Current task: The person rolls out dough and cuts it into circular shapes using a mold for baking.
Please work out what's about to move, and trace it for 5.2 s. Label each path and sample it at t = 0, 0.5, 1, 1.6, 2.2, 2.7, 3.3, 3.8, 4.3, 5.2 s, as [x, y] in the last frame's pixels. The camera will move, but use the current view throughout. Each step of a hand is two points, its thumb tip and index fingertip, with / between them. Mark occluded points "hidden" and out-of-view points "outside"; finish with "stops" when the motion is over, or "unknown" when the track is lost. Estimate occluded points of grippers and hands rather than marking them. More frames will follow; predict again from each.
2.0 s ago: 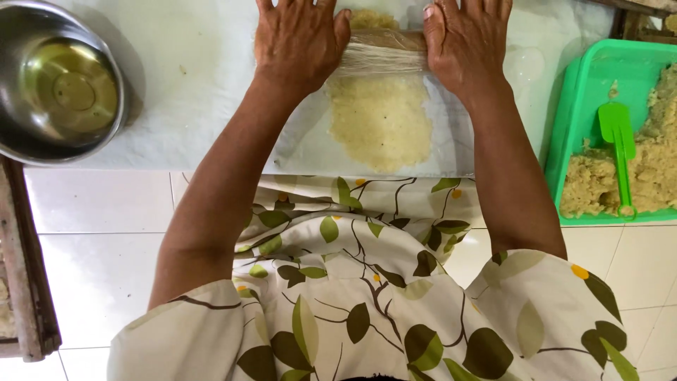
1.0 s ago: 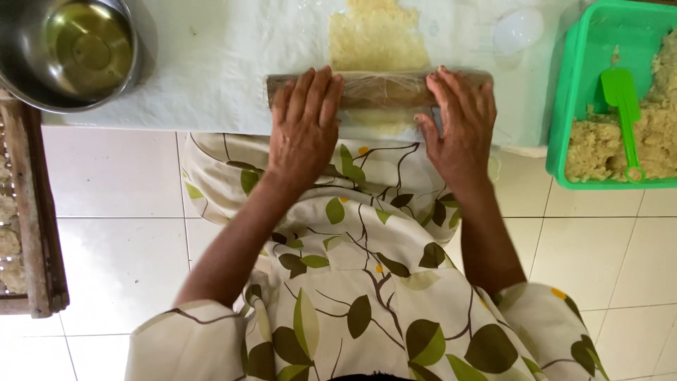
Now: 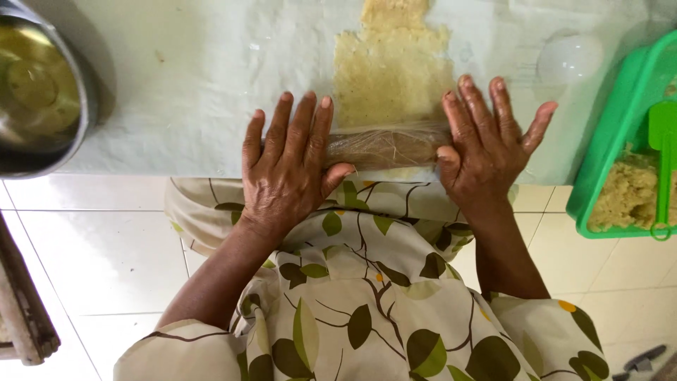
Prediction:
plastic-wrapped wooden rolling pin: [381, 148] [383, 79] [400, 27] [398, 86] [395, 147] [402, 76] [416, 24] [383, 1] outside [380, 1]
left hand: [353, 164]/[325, 100] [313, 34]/outside outside [336, 105]/[334, 47] [357, 163]/[346, 106] [372, 54]/outside [351, 72]/[330, 18] [322, 57]/[287, 15] [318, 62]/[286, 22] [318, 64]/[285, 24]
right hand: [444, 145]/[446, 95] [480, 15]/outside outside [439, 107]/[461, 47] [434, 170]/[463, 117] [471, 40]/outside [401, 138]/[424, 101] [412, 110]/[428, 111] [413, 87]/[425, 89] [387, 102]/[399, 98]

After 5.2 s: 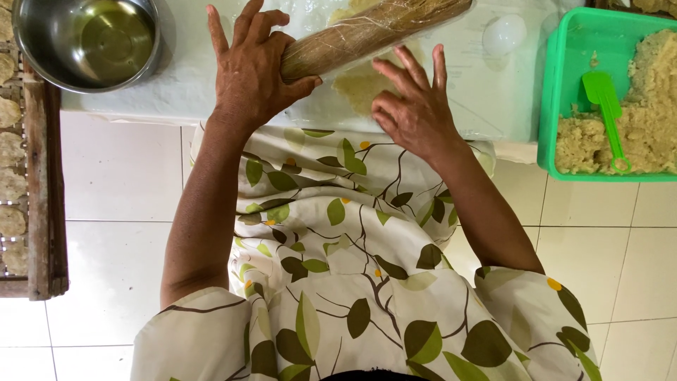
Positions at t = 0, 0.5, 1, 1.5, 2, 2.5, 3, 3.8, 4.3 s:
plastic-wrapped wooden rolling pin: [362, 35] [360, 35] [360, 37] [357, 45] [359, 51] [371, 124] [375, 104] [376, 121] [380, 120]
left hand: [314, 83]/[287, 53] [311, 85]/[285, 55] [312, 87]/[286, 59] [312, 90]/[284, 64] [314, 97]/[289, 68] [351, 140]/[331, 98] [331, 67]/[329, 18] [349, 147]/[321, 108] [350, 148]/[322, 109]
right hand: [373, 117]/[383, 113] [392, 91]/[383, 89] [419, 125]/[419, 110] [426, 104]/[417, 106] [430, 96]/[435, 95] [423, 107]/[422, 80] [427, 64]/[421, 29] [433, 122]/[440, 83] [465, 122]/[459, 63]

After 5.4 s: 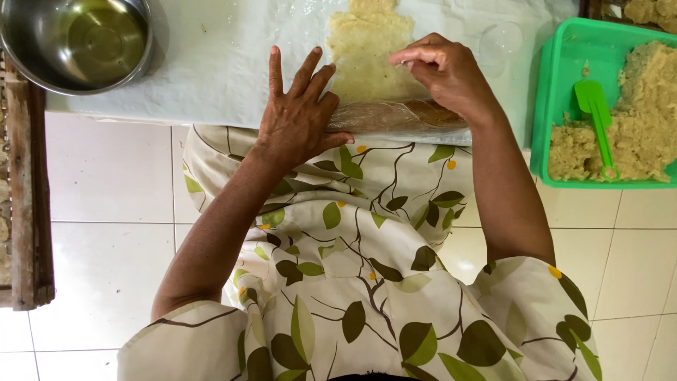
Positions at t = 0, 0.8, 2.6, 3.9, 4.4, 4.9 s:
plastic-wrapped wooden rolling pin: [376, 116] [377, 121] [383, 76] [390, 41] [387, 37] [382, 51]
left hand: [355, 142]/[321, 112] [353, 148]/[320, 114] [318, 46]/outside [360, 65]/[345, 4] unknown
right hand: [407, 68]/[393, 62] [414, 144]/[415, 95] [440, 32]/[431, 2] [425, 58]/[435, 21] outside/[439, 3] [444, 23]/[434, 18]

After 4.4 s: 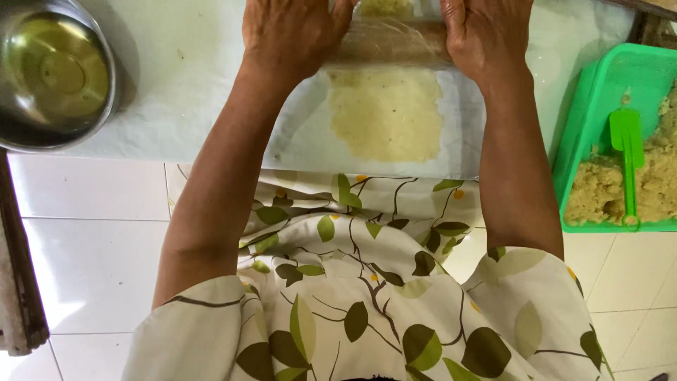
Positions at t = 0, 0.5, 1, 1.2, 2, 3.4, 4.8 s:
plastic-wrapped wooden rolling pin: [387, 43] [380, 63] [372, 81] [372, 87] [375, 103] [372, 88] [372, 90]
right hand: outside/[448, 8] [450, 37]/[440, 28] [434, 81]/[441, 42] [434, 98]/[444, 55] [422, 64]/[422, 47] unknown

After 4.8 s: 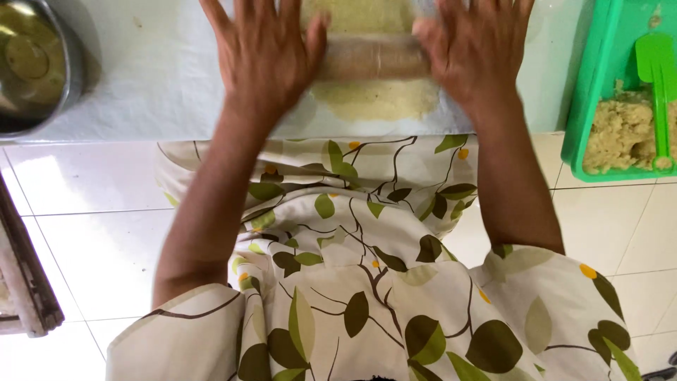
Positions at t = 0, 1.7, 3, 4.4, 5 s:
plastic-wrapped wooden rolling pin: [370, 57] [372, 16] [365, 14] [231, 15] [156, 75]
right hand: [433, 25]/[437, 8] outside [411, 14]/outside [470, 129]/[486, 84] [461, 121]/[480, 78]

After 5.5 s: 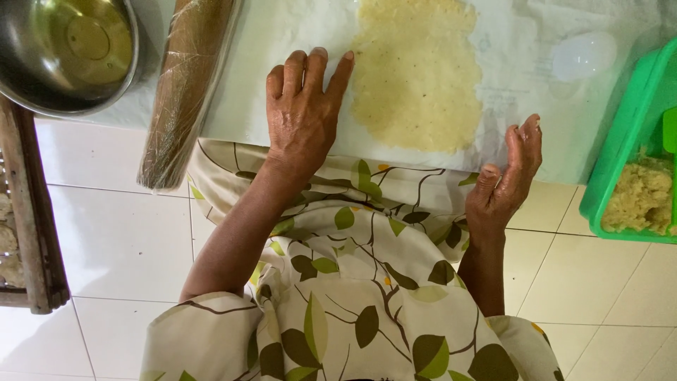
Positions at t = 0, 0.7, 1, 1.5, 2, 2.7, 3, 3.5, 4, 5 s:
small translucent plastic cup mold: [582, 56] [582, 56] [559, 56] [489, 28] [384, 21] [366, 20] [363, 17] [370, 15] [366, 24] hidden
left hand: [317, 90]/[345, 51] [282, 106]/[281, 105] [296, 67]/[293, 51] [270, 70]/[289, 28] [283, 69]/[296, 40] [289, 66]/[298, 39] [289, 65]/[299, 40] [290, 69]/[301, 39] [291, 67]/[302, 43] [291, 63]/[303, 45]
right hand: [490, 166]/[511, 128] [557, 136]/[563, 134] [553, 73]/[574, 39] [470, 61]/[481, 10] [375, 50]/[351, 7] [362, 48]/outside [360, 43]/outside [366, 45]/outside [353, 56]/outside unknown

